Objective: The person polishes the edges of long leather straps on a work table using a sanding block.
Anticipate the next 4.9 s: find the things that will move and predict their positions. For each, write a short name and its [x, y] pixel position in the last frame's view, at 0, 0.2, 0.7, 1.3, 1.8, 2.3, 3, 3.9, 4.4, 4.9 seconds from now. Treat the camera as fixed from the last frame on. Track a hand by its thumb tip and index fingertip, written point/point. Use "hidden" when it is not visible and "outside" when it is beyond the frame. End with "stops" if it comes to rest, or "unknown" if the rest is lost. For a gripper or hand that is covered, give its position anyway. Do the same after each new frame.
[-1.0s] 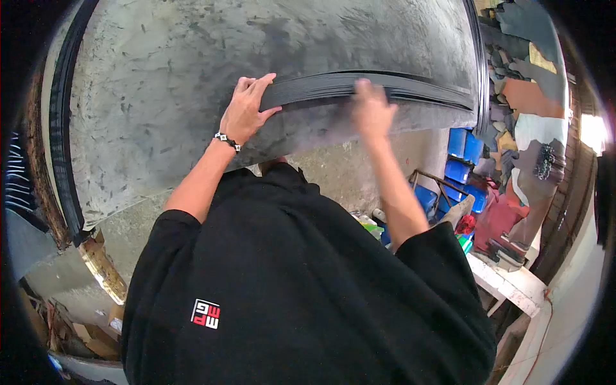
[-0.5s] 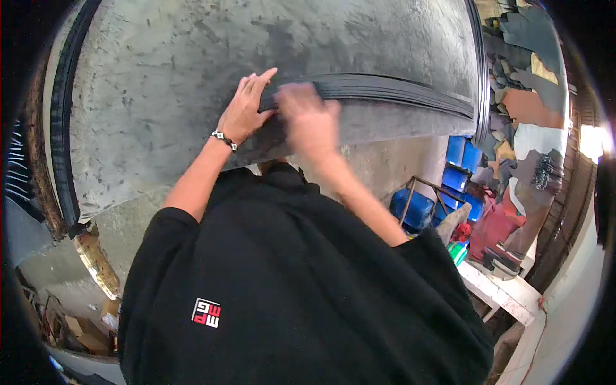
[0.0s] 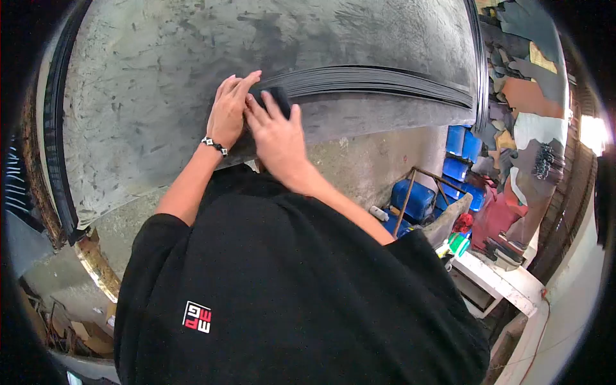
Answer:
black sanding block: [275, 103] [382, 90] [413, 99] [377, 79] [355, 46] [239, 95] [262, 78] [252, 76] [364, 77] [364, 78]
bundle of long black leather straps: [351, 79] [352, 79] [378, 80] [397, 83] [359, 82] [360, 80] [362, 81] [370, 90] [373, 81] [359, 81]
left hand: [250, 103]/[258, 70] [259, 104]/[259, 68] [260, 104]/[266, 74] [342, 94]/[338, 63] [354, 92]/[335, 69] [352, 93]/[338, 60] [354, 94]/[336, 62] [345, 80]/[335, 64] [328, 94]/[330, 67] [252, 107]/[233, 73]
right hand: [266, 128]/[252, 106] [349, 95]/[346, 75] [396, 98]/[400, 86] [370, 92]/[365, 72] [355, 70]/[340, 62] [264, 101]/[243, 115] [277, 91]/[254, 107] [262, 91]/[235, 97] [352, 88]/[345, 70] [350, 90]/[346, 72]

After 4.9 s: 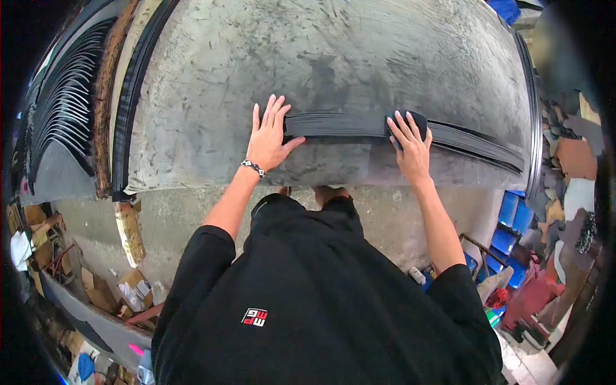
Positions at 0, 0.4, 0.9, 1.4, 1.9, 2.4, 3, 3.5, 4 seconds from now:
black sanding block: [407, 126] [352, 135] [307, 136] [308, 130] [360, 124] [404, 129] [311, 147] [487, 224] hidden
bundle of long black leather straps: [399, 128] [393, 127] [388, 125] [389, 125] [396, 127] [394, 127] [426, 133] [440, 133] [486, 155]
left hand: [300, 138]/[288, 104] [296, 138]/[293, 114] [293, 137]/[293, 115] [290, 136]/[292, 116] [295, 139]/[294, 117] [294, 139]/[294, 116] [292, 138]/[293, 115] [299, 153]/[283, 93] [468, 183]/[489, 154]
right hand: [393, 137]/[390, 118] [339, 149]/[332, 124] [306, 151]/[302, 128] [307, 142]/[302, 121] [343, 133]/[342, 111] [373, 134]/[374, 114] [314, 145]/[313, 126] [485, 213]/[489, 210] [403, 279]/[398, 279]

